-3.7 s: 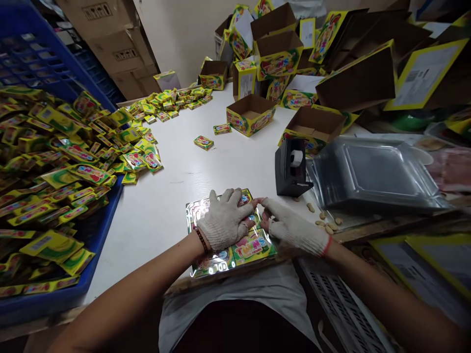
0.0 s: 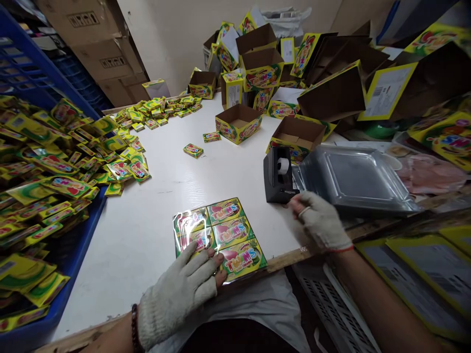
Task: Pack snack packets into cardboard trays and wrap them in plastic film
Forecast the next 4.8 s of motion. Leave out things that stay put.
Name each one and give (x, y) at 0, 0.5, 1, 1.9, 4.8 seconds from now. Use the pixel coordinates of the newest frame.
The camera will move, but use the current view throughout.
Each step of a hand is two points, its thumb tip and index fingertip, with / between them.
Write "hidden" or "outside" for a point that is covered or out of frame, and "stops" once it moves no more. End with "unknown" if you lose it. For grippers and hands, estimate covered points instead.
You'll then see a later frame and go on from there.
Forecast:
filled snack tray with clear plastic cover: (219, 240) (223, 204) (223, 206) (225, 206) (223, 197)
left hand: (214, 285)/(226, 276) (231, 238)/(233, 239) (215, 245)/(226, 242) (231, 233)/(227, 238) (221, 230)/(223, 228)
right hand: (286, 201)/(288, 206) (289, 188)/(291, 194) (276, 204)/(281, 216) (228, 242)/(234, 248) (218, 228)/(223, 240)

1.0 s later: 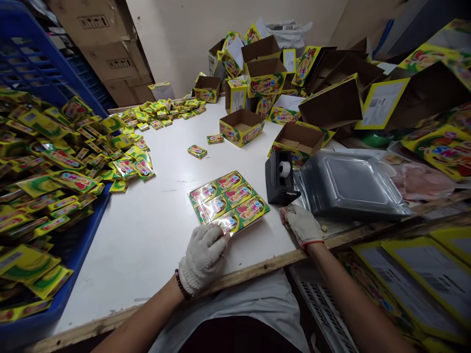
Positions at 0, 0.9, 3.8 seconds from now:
left hand: (220, 241)/(231, 239) (235, 231)/(231, 236) (226, 228)/(227, 226)
right hand: (278, 204)/(283, 217) (232, 239)/(237, 246) (223, 225)/(227, 238)

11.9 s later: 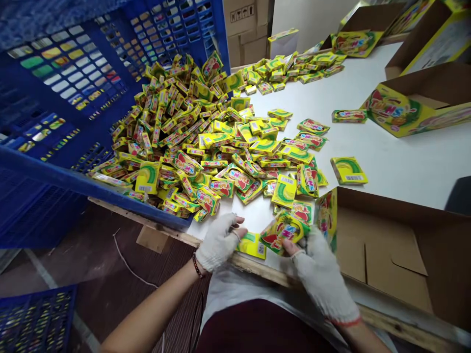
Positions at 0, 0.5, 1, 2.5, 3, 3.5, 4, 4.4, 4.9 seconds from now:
stack of yellow snack packets: (284, 232) (282, 240) (281, 247) (279, 243) (287, 244) (273, 240) (273, 240) (287, 236) (269, 242)
left hand: (249, 231)/(246, 224) (232, 210)/(234, 201) (242, 214)/(251, 216) (259, 208)/(260, 217) (279, 214)/(270, 199) (297, 204)/(282, 213) (284, 196)/(286, 197) (296, 194)/(296, 184) (259, 217)/(258, 203)

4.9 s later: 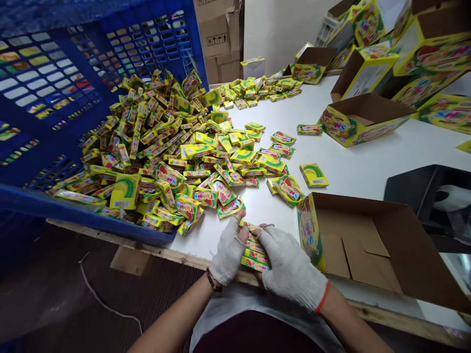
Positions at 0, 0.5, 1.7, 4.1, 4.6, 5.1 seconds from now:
stack of yellow snack packets: (254, 248) (257, 253) (324, 269) (325, 261) stops
left hand: (243, 224)/(242, 210) (235, 226)/(243, 214) (286, 233)/(288, 203) (284, 190)/(288, 183) (284, 171)/(283, 173) (310, 163)/(311, 166)
right hand: (264, 266)/(253, 233) (256, 278)/(250, 232) (321, 270)/(305, 253) (321, 175)/(329, 172) (323, 189)/(314, 171) (315, 160)/(312, 167)

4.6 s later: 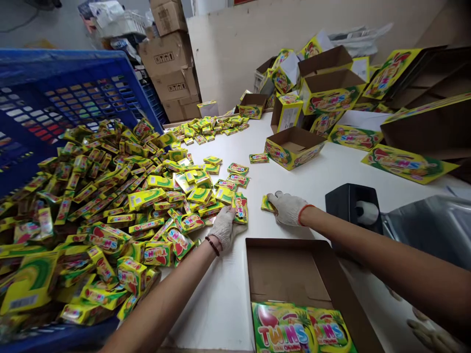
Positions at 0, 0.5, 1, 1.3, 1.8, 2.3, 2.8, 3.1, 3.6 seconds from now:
stack of yellow snack packets: (269, 204) (262, 198) (271, 200) (263, 190) (266, 194) (265, 202) (262, 202) (264, 208) (266, 198)
left hand: (237, 206)/(238, 208) (258, 195)/(260, 197) (239, 187)/(237, 187) (251, 184)/(248, 188) (252, 194)/(249, 199) (238, 183)/(234, 179) (243, 182)/(247, 179) (254, 194)/(249, 188) unknown
right hand: (278, 217)/(268, 198) (261, 192)/(263, 197) (266, 201)/(269, 200) (255, 193)/(258, 184) (261, 184)/(257, 194) (259, 205)/(260, 198) (256, 209)/(256, 191) (268, 229)/(259, 186) (269, 207)/(265, 192)

